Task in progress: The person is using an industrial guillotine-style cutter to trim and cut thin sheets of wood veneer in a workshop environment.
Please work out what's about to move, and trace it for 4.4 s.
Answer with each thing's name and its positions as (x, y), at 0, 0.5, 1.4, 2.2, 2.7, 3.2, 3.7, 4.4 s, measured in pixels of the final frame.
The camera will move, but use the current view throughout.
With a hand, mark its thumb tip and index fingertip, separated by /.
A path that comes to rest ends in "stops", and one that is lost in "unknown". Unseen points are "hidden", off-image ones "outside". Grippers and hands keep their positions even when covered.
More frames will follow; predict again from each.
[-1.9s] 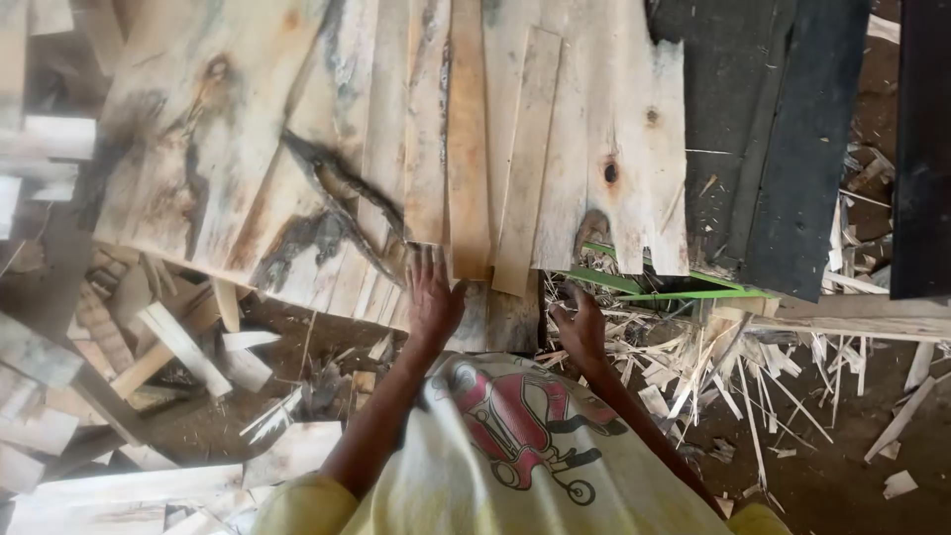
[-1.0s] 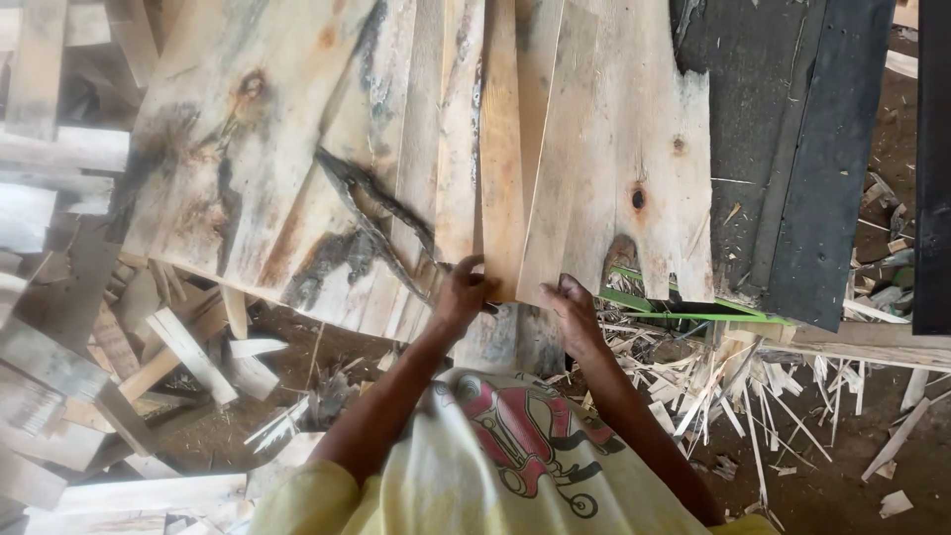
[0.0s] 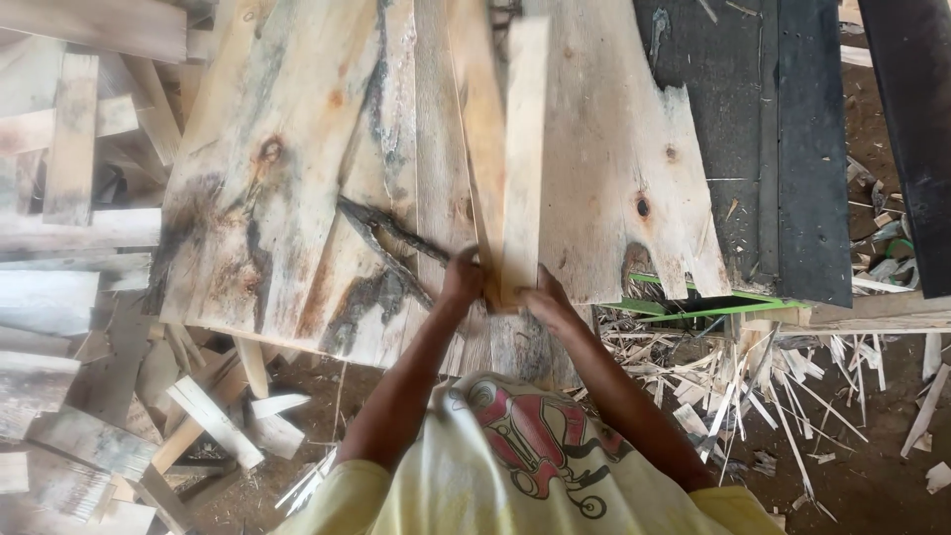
bunch of narrow veneer strips: (499, 163) (515, 185) (439, 207) hidden hidden hidden hidden hidden
dark forked bark strip: (389, 241) (389, 241) (389, 241) (389, 241) (461, 200) (439, 230) (587, 148) hidden
large knotty veneer sheet with oval hole: (582, 101) (582, 101) (582, 101) (582, 101) (582, 101) (582, 101) (582, 101) (546, 85)
left hand: (481, 266)/(488, 249) (503, 233)/(498, 231) (465, 284)/(466, 283) (426, 255)/(375, 223) (436, 217)/(393, 201) (433, 247)/(416, 233) (417, 234)/(398, 226) (433, 234)/(429, 235)
right hand: (514, 290)/(537, 260) (538, 343)/(559, 304) (513, 359)/(509, 308) (549, 300)/(556, 277) (514, 281)/(530, 234) (453, 284)/(449, 271) (568, 244)/(555, 227) (588, 300)/(622, 279)

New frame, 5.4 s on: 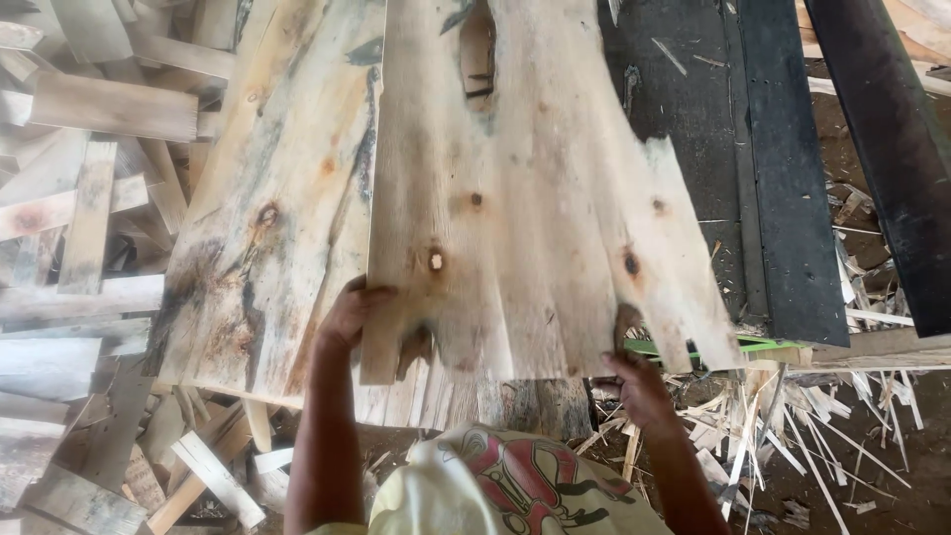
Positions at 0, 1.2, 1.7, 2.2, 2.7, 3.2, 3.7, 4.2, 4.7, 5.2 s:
large knotty veneer sheet with oval hole: (513, 149) (487, 163) (436, 147) (432, 159) (441, 166) (459, 158) (509, 203) (497, 191) stops
grey leaf-shaped bark piece: hidden hidden hidden hidden hidden hidden (507, 42) (507, 42) outside outside
left hand: (369, 282)/(399, 281) (630, 22)/(576, 30) (477, 287)/(453, 245) (470, 285)/(450, 249) (473, 290)/(455, 253) (508, 290)/(487, 250) (521, 228)/(496, 200) (518, 225)/(488, 199) (507, 225)/(479, 198) (507, 223)/(480, 195)
right hand: (607, 356)/(603, 355) (453, 283)/(396, 302) (578, 425)/(563, 423) (553, 355)/(547, 351) (536, 350)/(552, 338) (569, 300)/(576, 286) (652, 331)/(676, 320) (550, 97)/(565, 57) (586, 25)/(599, 18) (591, 20)/(598, 24)

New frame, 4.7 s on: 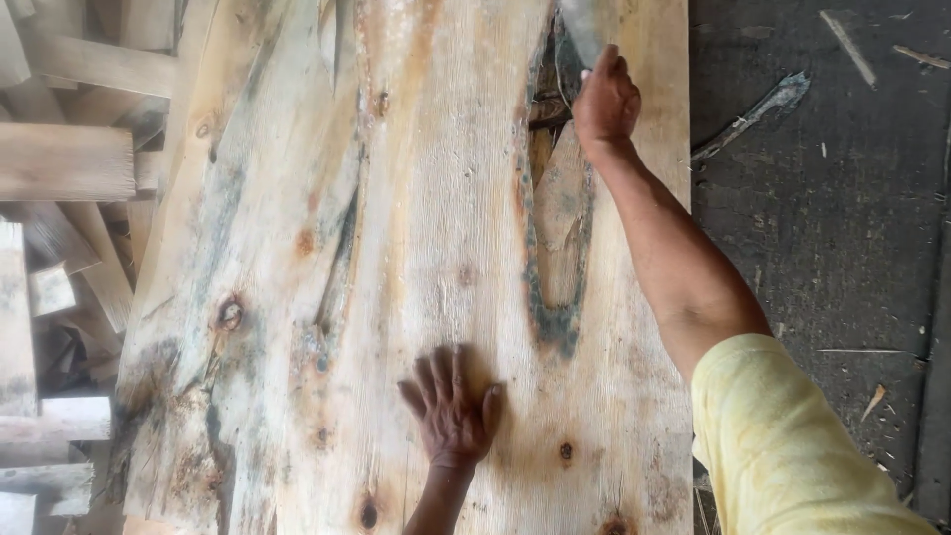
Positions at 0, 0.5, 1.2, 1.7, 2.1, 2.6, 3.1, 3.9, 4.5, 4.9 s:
large knotty veneer sheet with oval hole: (490, 282) (490, 282) (490, 282) (490, 282) (490, 282) (484, 304) (488, 301) (585, 249) (594, 252) (558, 249)
grey leaf-shaped bark piece: (584, 30) (594, 26) (560, 217) (703, 448) hidden hidden hidden hidden hidden hidden
left hand: (494, 387)/(453, 347) (494, 381)/(453, 341) (485, 379)/(440, 340) (470, 397)/(428, 360) outside outside outside outside outside outside
right hand: (586, 69)/(603, 57) (592, 58)/(602, 63) (579, 286)/(597, 259) (739, 528)/(729, 520) (816, 509)/(800, 482) outside outside (832, 506)/(825, 489) outside outside

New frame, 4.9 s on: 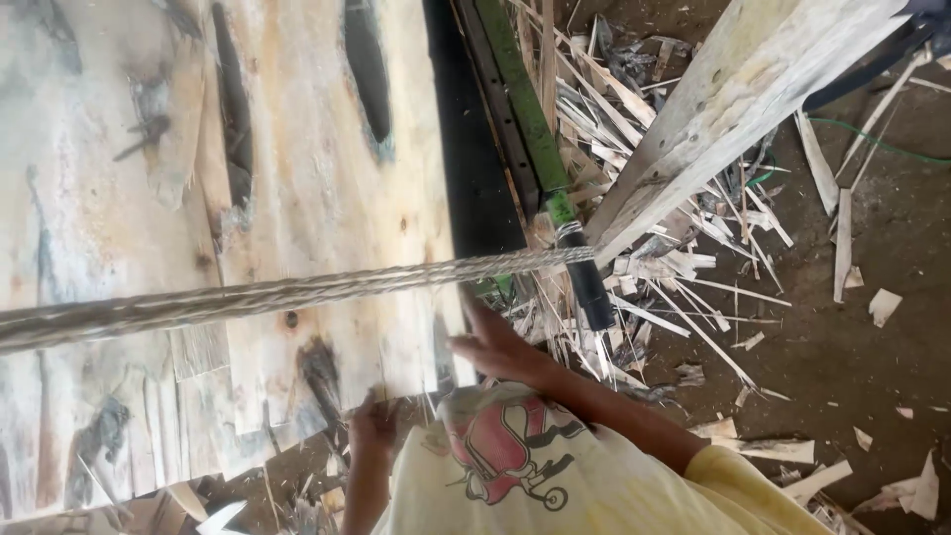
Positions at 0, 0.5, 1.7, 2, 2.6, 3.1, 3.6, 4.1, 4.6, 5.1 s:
large knotty veneer sheet with oval hole: (334, 171) (334, 179) (389, 186) (398, 201) (418, 188) (321, 204) (391, 185) (394, 187) (371, 199) (395, 244)
green cutter blade arm with black handle: (513, 97) (513, 97) (513, 97) (513, 97) (513, 97) (513, 97) (513, 97) (513, 97) (496, 177) (556, 175)
left hand: (370, 389)/(372, 392) (388, 396)/(394, 394) (473, 124)/(475, 136) (486, 140)/(491, 144) (441, 421)/(414, 352) (427, 426)/(423, 399) (393, 402)/(411, 392) (377, 428)/(391, 431) (383, 447)/(391, 440) (370, 530)/(383, 514)
right hand: (445, 335)/(462, 265) (451, 349)/(448, 286) (490, 335)/(492, 267) (505, 327)/(518, 274) (525, 303)/(515, 266) (58, 434)/(47, 295) (498, 377)/(505, 345) (556, 358)/(566, 335) (613, 405)/(604, 352) (680, 419)/(661, 352)

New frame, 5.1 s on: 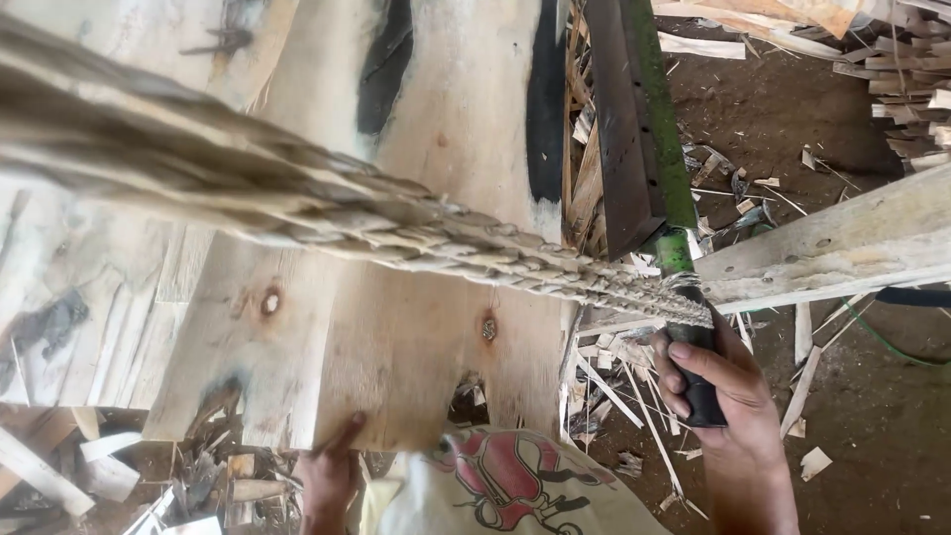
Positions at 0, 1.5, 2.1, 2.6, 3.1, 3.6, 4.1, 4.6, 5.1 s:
large knotty veneer sheet with oval hole: (409, 193) (490, 107) (490, 141) (489, 122) (499, 147) (503, 146) (495, 101) (459, 101) (488, 147)
green cutter blade arm with black handle: (639, 111) (651, 113) (674, 104) (665, 113) (659, 111) (651, 124) (633, 137) (648, 124) (702, 183)
left hand: (348, 423)/(364, 413) (465, 249)/(471, 253) (461, 354)/(455, 361) (491, 356)/(478, 352) (505, 363)/(489, 345) (506, 375)/(490, 344) (481, 270)/(482, 270) (446, 280)/(449, 279) (437, 352)/(440, 370)
right hand: (682, 350)/(674, 300) (654, 319)/(672, 273) (661, 324)/(670, 292) (661, 321)/(669, 291) (659, 328)/(667, 297) (635, 328)/(663, 299) (605, 336)/(617, 312) (653, 323)/(656, 302) (575, 318)/(581, 302)

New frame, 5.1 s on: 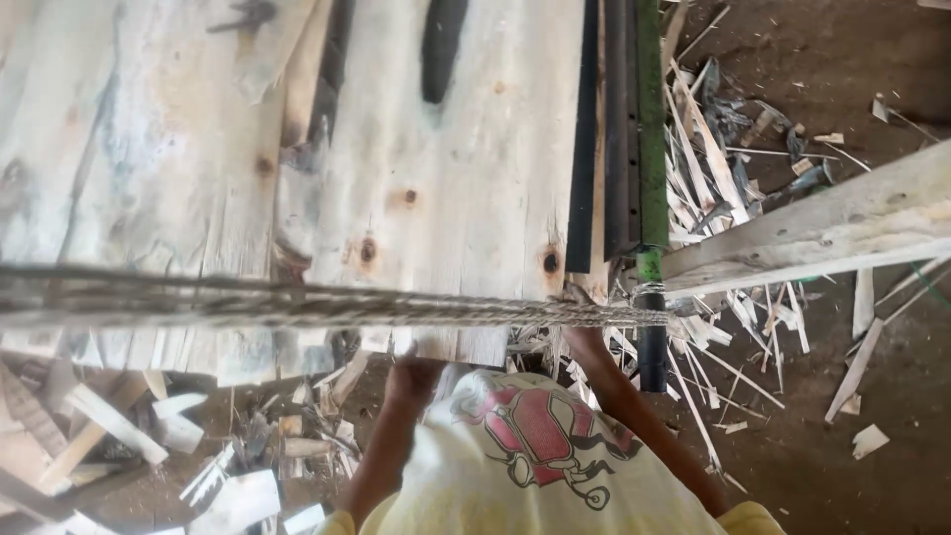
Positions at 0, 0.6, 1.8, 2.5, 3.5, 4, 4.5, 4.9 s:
large knotty veneer sheet with oval hole: (453, 134) (444, 187) (324, 161) (411, 147) (407, 171) (387, 164) (362, 201) (372, 214)
left hand: (413, 343)/(417, 362) (369, 331)/(377, 329) (458, 376)/(488, 391) (329, 301)/(351, 296) (325, 255)/(320, 258) (289, 226)/(277, 217) (392, 331)/(369, 293) (407, 396)/(418, 391)
right hand: (551, 303)/(558, 287) (538, 273)/(569, 258) (235, 254)/(244, 187) (524, 275)/(552, 248) (549, 297)/(572, 269) (538, 293)/(544, 271) (495, 266)/(504, 237) (498, 267)/(515, 236)

